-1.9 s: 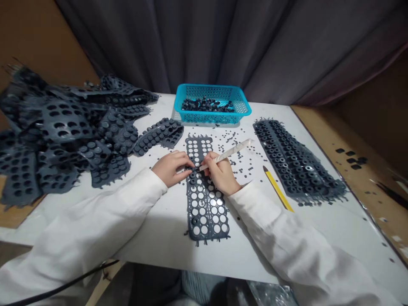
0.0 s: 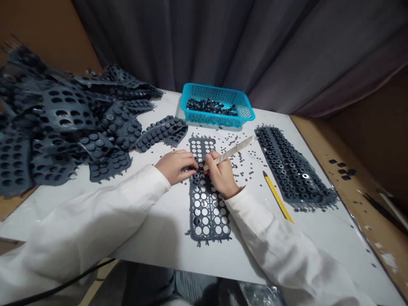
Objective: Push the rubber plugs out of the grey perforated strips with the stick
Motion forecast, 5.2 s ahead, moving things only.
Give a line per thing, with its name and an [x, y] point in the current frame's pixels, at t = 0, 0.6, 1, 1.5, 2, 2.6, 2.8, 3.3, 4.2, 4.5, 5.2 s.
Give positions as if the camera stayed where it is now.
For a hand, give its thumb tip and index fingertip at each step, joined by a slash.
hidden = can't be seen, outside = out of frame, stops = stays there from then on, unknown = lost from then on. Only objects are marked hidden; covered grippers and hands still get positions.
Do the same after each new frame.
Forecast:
white stick: [229, 153] [230, 154] [225, 156] [224, 158] [225, 162] [227, 159] [227, 159] [232, 156] [228, 157] stops
left hand: [196, 171]/[197, 169] [195, 170]/[196, 170] [195, 170]/[195, 170] [194, 169]/[195, 169] [195, 168]/[193, 168] [194, 168]/[193, 168] [194, 168]/[193, 168] [194, 170]/[196, 168] [192, 169]/[193, 169] [188, 166]/[190, 168] [187, 164]/[190, 166]
right hand: [207, 154]/[208, 167] [207, 155]/[207, 167] [204, 156]/[207, 168] [202, 158]/[204, 168] [200, 160]/[199, 167] [199, 160]/[201, 167] [200, 159]/[201, 167] [209, 155]/[208, 168] stops

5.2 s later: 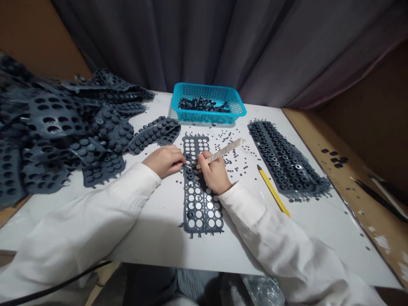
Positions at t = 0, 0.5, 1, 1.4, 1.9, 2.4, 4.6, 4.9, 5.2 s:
white stick: [221, 153] [221, 152] [225, 148] [241, 163] [228, 186] [223, 190] [366, 166] [366, 172] [361, 176]
small black rubber plug: hidden hidden [180, 153] [184, 157] [186, 159] [185, 162] hidden hidden hidden
left hand: [182, 163]/[185, 165] [176, 155]/[178, 154] [177, 152]/[181, 151] [182, 160]/[186, 154] [187, 166]/[183, 156] [186, 164]/[184, 159] [188, 171]/[191, 169] stops
right hand: [200, 155]/[203, 167] [200, 154]/[203, 166] [203, 148]/[204, 161] [206, 146]/[200, 143] [191, 162]/[202, 155] [191, 166]/[202, 160] [349, 157]/[378, 156] [364, 172]/[384, 168] [352, 170]/[370, 167]

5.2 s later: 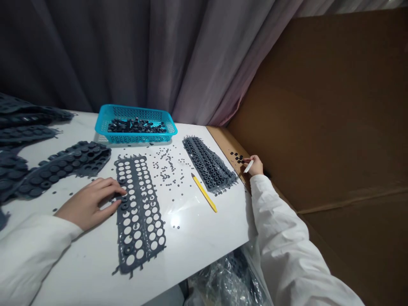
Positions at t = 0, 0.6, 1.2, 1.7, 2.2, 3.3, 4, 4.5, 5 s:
white stick: [249, 167] [245, 166] [246, 160] [231, 160] [218, 149] [150, 184] stops
left hand: [121, 198]/[126, 194] [121, 198]/[126, 194] [121, 198]/[126, 194] [118, 200]/[126, 195] [120, 204]/[132, 198] [122, 203]/[124, 203] stops
right hand: [245, 164]/[250, 161] [241, 163]/[248, 159] [240, 157]/[249, 156] [227, 151]/[232, 152] [187, 146]/[176, 153] [126, 189]/[133, 197] [129, 187]/[135, 195] [125, 190]/[131, 197] [126, 189]/[132, 196]

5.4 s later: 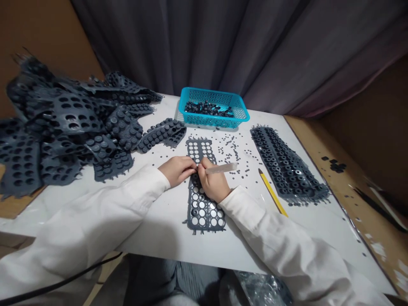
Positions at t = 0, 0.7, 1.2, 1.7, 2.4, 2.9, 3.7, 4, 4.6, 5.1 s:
white stick: [219, 168] [220, 168] [238, 159] [228, 191] [235, 188] [306, 177] [400, 164] [298, 178] [234, 166] [219, 165]
left hand: [195, 170]/[195, 172] [192, 162]/[192, 163] [195, 158]/[193, 160] [195, 155]/[196, 165] [198, 164]/[197, 169] [195, 182]/[198, 172] [194, 184]/[201, 174] [194, 183]/[199, 177] [194, 182]/[196, 179] [195, 182]/[192, 182]
right hand: [199, 165]/[201, 172] [200, 164]/[201, 171] [211, 155]/[209, 166] [202, 162]/[211, 163] [199, 162]/[216, 159] unknown

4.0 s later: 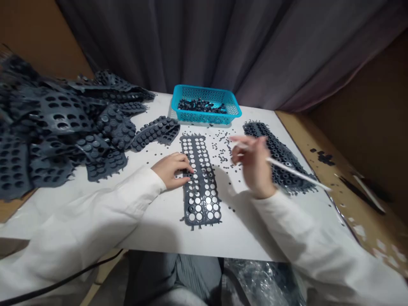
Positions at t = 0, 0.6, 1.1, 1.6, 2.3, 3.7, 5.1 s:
white stick: [284, 167] [226, 161] [212, 160] [202, 155] [203, 155] [240, 190] [205, 181]
left hand: [189, 179]/[194, 173] [188, 178]/[190, 175] [189, 178]/[187, 178] [188, 176]/[191, 178] [189, 174]/[188, 178] [189, 156]/[189, 165] [191, 118]/[191, 116]
right hand: [265, 133]/[235, 141] [203, 156]/[202, 172] [191, 161]/[197, 173] [189, 161]/[190, 168] [191, 160]/[191, 166] [208, 157]/[203, 156] [193, 163]/[198, 160]

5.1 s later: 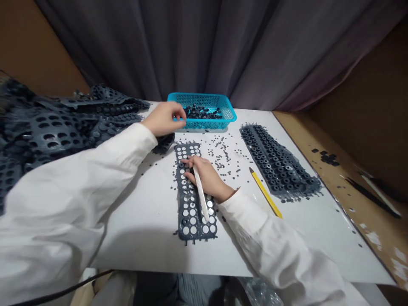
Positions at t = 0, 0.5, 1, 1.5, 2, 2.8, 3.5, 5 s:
white stick: [200, 192] [206, 190] [249, 177] [225, 187] [218, 195] [207, 190] [207, 182] [201, 182]
small black rubber plug: hidden hidden hidden [185, 174] [185, 170] [185, 167] stops
left hand: [184, 127]/[184, 125] [185, 168]/[180, 168] [185, 169]/[187, 159] [185, 169]/[188, 158] [185, 172]/[191, 162] [185, 166]/[182, 170] [183, 164]/[181, 163] [181, 165]/[184, 161]
right hand: [188, 173]/[192, 169] [188, 163]/[200, 162] [214, 155]/[203, 152] [191, 170]/[194, 170] [192, 173]/[190, 172] [189, 171]/[189, 174] [193, 173]/[189, 171] [189, 172]/[189, 173]

